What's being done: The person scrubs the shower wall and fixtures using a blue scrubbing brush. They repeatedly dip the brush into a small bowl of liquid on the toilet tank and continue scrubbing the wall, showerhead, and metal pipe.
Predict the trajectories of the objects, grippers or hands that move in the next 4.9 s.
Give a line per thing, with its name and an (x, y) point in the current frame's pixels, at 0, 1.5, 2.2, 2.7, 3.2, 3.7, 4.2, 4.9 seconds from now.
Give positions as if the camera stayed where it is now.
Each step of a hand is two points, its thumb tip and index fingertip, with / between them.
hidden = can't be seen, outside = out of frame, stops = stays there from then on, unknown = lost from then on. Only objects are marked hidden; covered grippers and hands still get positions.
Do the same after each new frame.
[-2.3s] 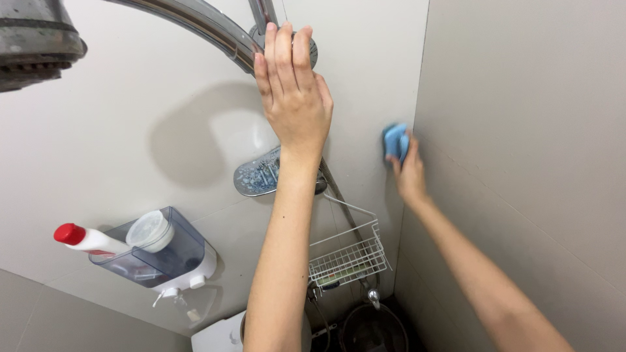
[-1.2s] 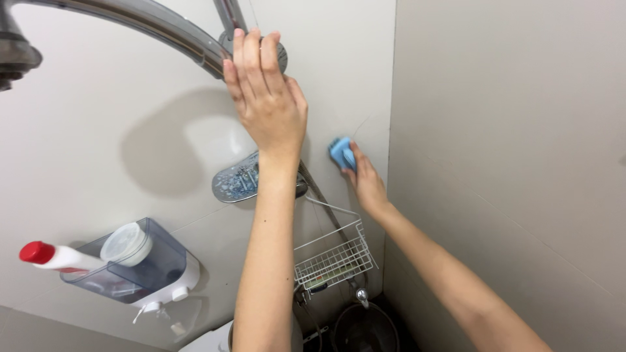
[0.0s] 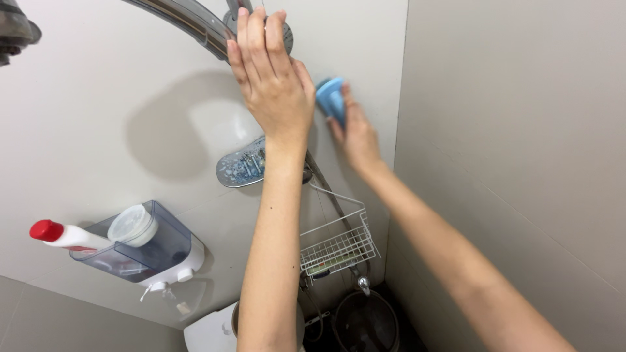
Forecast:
blue scrubbing brush: (332, 100) (334, 161) (325, 150) (361, 162) (349, 172) (367, 142) (384, 166) (323, 68)
right hand: (332, 121)/(351, 88) (333, 173)/(347, 157) (327, 166)/(339, 153) (356, 172)/(373, 159) (348, 182)/(361, 166) (362, 155)/(376, 147) (374, 169)/(383, 170) (329, 97)/(344, 68)

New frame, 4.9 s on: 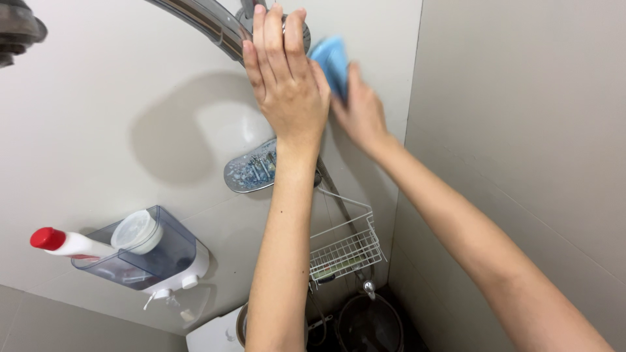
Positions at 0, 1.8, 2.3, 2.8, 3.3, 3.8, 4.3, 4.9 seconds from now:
blue scrubbing brush: (331, 65) outside outside (417, 112) (409, 146) (320, 240) (272, 297) (264, 318)
left hand: (295, 60)/(292, 10) (299, 63)/(295, 13) (304, 66)/(297, 13) (306, 71)/(296, 9) (404, 160)/(394, 154) (330, 240)/(322, 239) (264, 304)/(263, 291) (275, 306)/(279, 302)
right hand: (337, 94)/(352, 65) outside outside (406, 131)/(420, 114) (411, 176)/(412, 162) (353, 249)/(354, 244) (303, 297)/(304, 291) (291, 290)/(293, 285)

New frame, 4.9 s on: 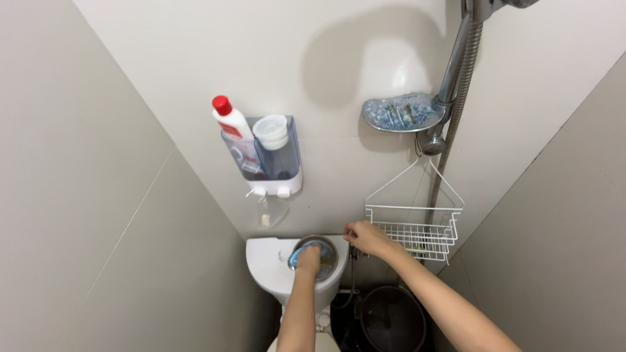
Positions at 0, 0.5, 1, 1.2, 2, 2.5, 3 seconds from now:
blue scrubbing brush: (304, 256) (308, 255) (383, 217) (442, 191) (559, 104) (584, 91) (576, 101)
left hand: (317, 251)/(321, 249) (316, 248)/(316, 245) (385, 232)/(383, 197) (450, 206)/(434, 174) (573, 109)/(543, 82) (605, 87)/(575, 57) (596, 101)/(571, 72)
right hand: (346, 237)/(347, 236) (351, 235)/(352, 234) (415, 213)/(415, 204) (484, 178)/(480, 168) (576, 142)/(582, 130) outside outside

